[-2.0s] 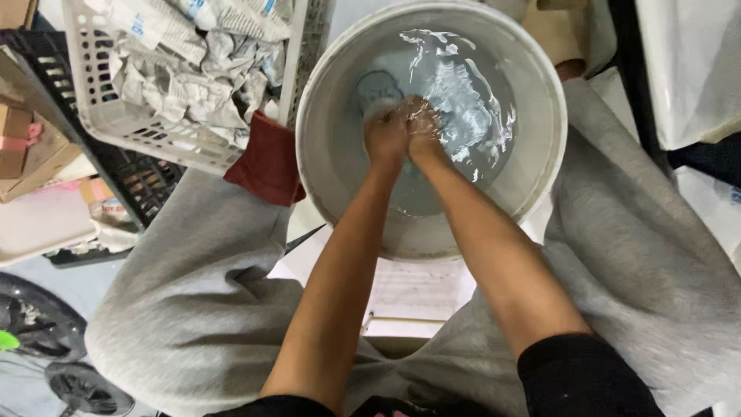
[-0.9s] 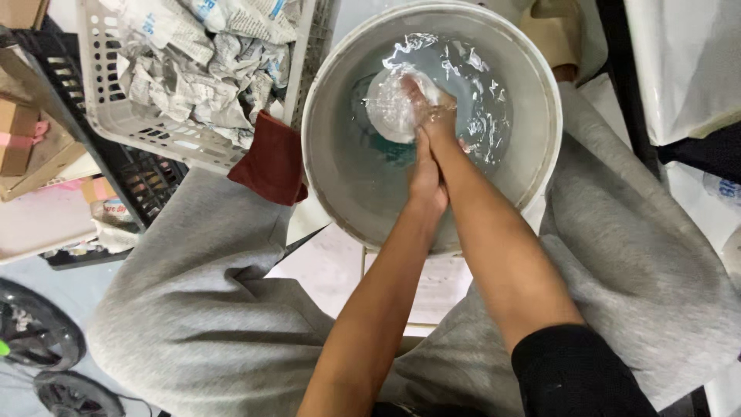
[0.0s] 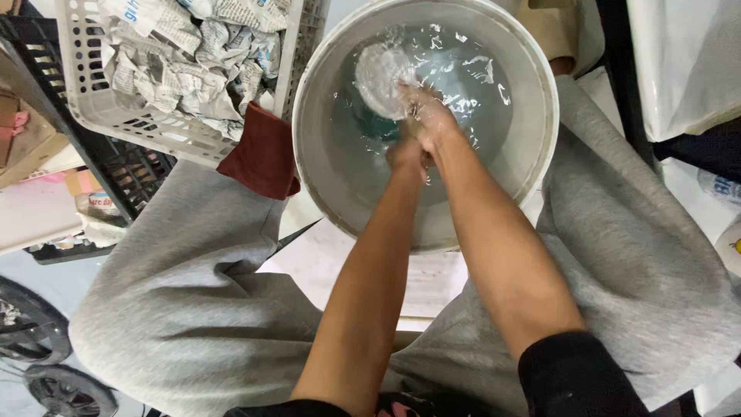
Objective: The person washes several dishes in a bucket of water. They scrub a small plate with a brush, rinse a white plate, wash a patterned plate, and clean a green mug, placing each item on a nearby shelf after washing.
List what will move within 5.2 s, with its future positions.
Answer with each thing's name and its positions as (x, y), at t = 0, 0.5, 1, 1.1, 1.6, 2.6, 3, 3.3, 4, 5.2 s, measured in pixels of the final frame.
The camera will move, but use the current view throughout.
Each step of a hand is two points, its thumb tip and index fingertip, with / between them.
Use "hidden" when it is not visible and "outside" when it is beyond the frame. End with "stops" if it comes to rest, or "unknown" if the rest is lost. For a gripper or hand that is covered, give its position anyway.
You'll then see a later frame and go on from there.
small white plate: (386, 80) (382, 93) (404, 81) (395, 78) (409, 82) (406, 90) (423, 95) (420, 114) (406, 149) (407, 154)
left hand: (417, 126)/(421, 133) (404, 116)/(406, 110) (393, 113)/(398, 109) (394, 111)/(397, 108) (392, 107)/(402, 100) (384, 86)/(388, 110) (401, 94)/(399, 94) (381, 124)/(374, 103) (358, 159)/(381, 131) (337, 163)/(365, 127)
right hand: (401, 85)/(411, 73) (399, 88)/(386, 90) (417, 87)/(413, 79) (410, 85)/(402, 79) (431, 83)/(425, 76) (416, 90)/(421, 82) (436, 109)/(436, 89) (441, 132)/(431, 103) (437, 154)/(413, 139) (440, 150)/(414, 113)

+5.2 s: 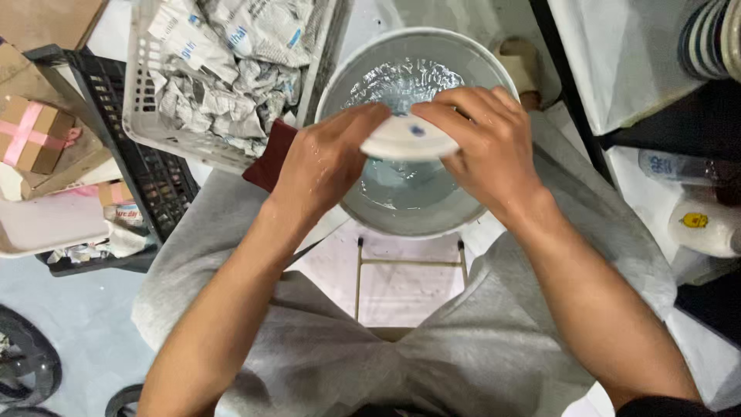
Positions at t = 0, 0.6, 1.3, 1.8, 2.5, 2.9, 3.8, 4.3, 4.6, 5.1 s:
small white plate: (409, 137) (413, 126) (403, 137) (388, 97) outside outside outside outside stops
left hand: (357, 144)/(380, 114) (378, 149)/(379, 92) (380, 161)/(392, 103) (349, 106)/(353, 83) (586, 6)/outside outside outside (489, 79)/(479, 89) (408, 126)/(403, 112) (389, 127)/(357, 119)
right hand: (432, 137)/(414, 106) (438, 137)/(422, 121) (425, 143)/(413, 135) (452, 156)/(443, 142) (369, 215)/(366, 185) (381, 211)/(372, 183) (377, 211)/(372, 170) (410, 215)/(407, 178) (410, 213)/(406, 177) (406, 172)/(409, 158)

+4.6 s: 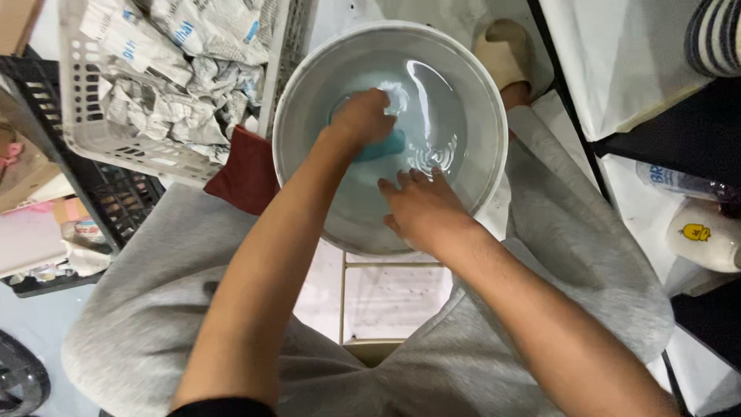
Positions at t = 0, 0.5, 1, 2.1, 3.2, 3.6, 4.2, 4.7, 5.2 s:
blue floral patterned plate: (350, 114) (350, 121) (363, 134) (360, 116) (378, 147) (382, 153) (380, 153) (381, 151) (374, 155)
left hand: (389, 122)/(383, 107) (372, 121)/(338, 113) (355, 136)/(342, 139) (360, 124)/(358, 132) (362, 120)/(360, 122) (381, 165)/(354, 128) (405, 186)/(355, 118) (400, 179)/(378, 120) (359, 124)/(352, 126)
right hand: (390, 222)/(385, 182) (391, 171)/(395, 155) (373, 142)/(380, 129) (374, 129)/(378, 109) (389, 143)/(397, 122) (387, 155)/(404, 130) (383, 139)/(385, 137) (393, 122)/(385, 144) (396, 138)/(399, 133)

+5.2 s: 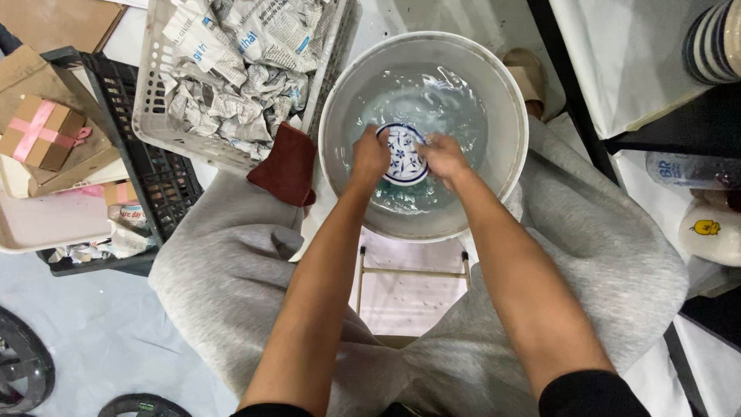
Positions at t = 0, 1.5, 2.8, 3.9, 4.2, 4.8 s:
blue floral patterned plate: (402, 154) (409, 145) (417, 157) (412, 135) (407, 134) (415, 156)
left hand: (387, 129)/(379, 132) (412, 143)/(401, 146) (401, 140)/(392, 137) (396, 122)/(404, 121) (387, 128)/(393, 132) (404, 132)/(407, 138)
right hand: (418, 144)/(420, 141) (425, 132)/(430, 146) (418, 142)/(437, 142) (394, 157)/(390, 133) (409, 166)/(394, 141) (416, 143)/(427, 140)

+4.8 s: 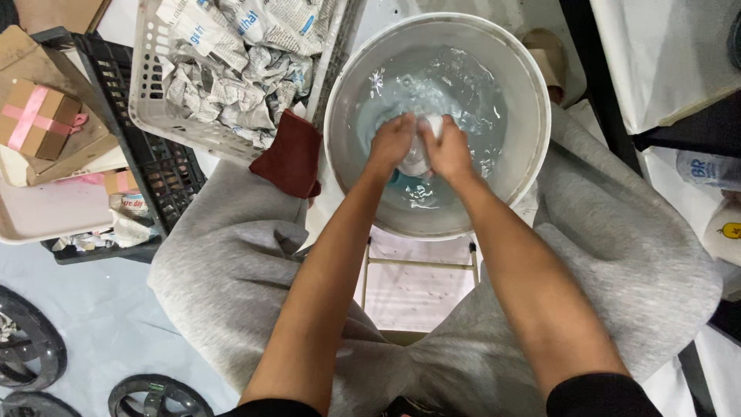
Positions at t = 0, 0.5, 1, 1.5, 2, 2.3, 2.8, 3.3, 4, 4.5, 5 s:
blue floral patterned plate: (421, 144) (420, 144) (407, 152) (426, 117) (446, 134) (449, 132) (442, 103) (465, 108) (457, 89) (449, 72) (433, 105)
left hand: (410, 118)/(413, 125) (422, 136)/(403, 119) (402, 151)/(387, 146) (405, 120)/(406, 106) (400, 132)/(417, 108) (386, 141)/(407, 114) (388, 119)/(404, 96) (390, 116)/(402, 83) (377, 94)/(390, 62) (384, 72)/(383, 14) (377, 95)/(379, 47)
right hand: (423, 131)/(434, 127) (444, 110)/(438, 129) (414, 149)/(401, 146) (438, 118)/(438, 84) (466, 117)/(463, 93) (476, 129)/(483, 98) (463, 114)/(466, 85) (485, 98)/(503, 77) (487, 76)/(502, 70) (460, 91)/(467, 69) (441, 121)/(453, 118)

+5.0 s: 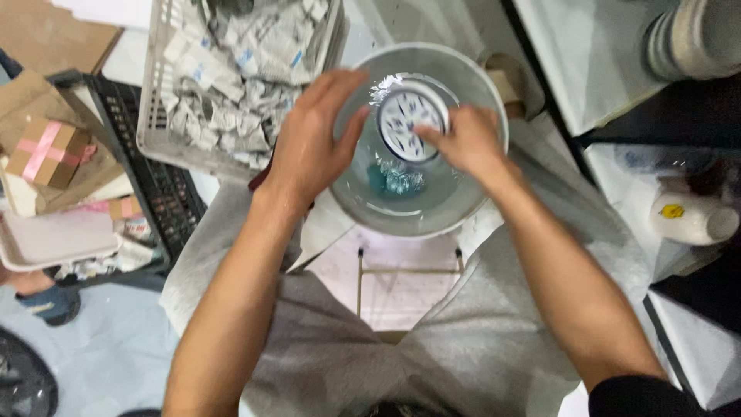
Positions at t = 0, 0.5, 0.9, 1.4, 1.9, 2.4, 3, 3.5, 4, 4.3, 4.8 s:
blue floral patterned plate: (413, 120) (436, 130) (410, 131) (383, 34) (725, 35) (714, 37) (709, 44) (703, 37) hidden hidden hidden
green mug: (396, 178) (396, 178) (396, 178) (396, 178) (396, 178) (396, 178) (396, 178) (396, 178) (396, 178) (396, 178) (376, 173)
left hand: (364, 112)/(364, 74) (373, 150)/(358, 105) (379, 137)/(373, 117) (332, 53)/(333, 39) (660, 11)/(664, 9) (659, 15)/(649, 19) (652, 24)/(640, 39) (626, 20)/(604, 30) (411, 137)/(405, 137) (390, 155)/(382, 158) (392, 180)/(386, 190)
right hand: (422, 135)/(433, 132) (425, 149)/(442, 153) (414, 129)/(410, 127) (410, 162)/(407, 157) (397, 207)/(376, 177) (383, 210)/(381, 173) (376, 208)/(368, 176) (377, 197)/(377, 172) (422, 205)/(418, 188) (418, 197)/(414, 189) (399, 206)/(406, 203)

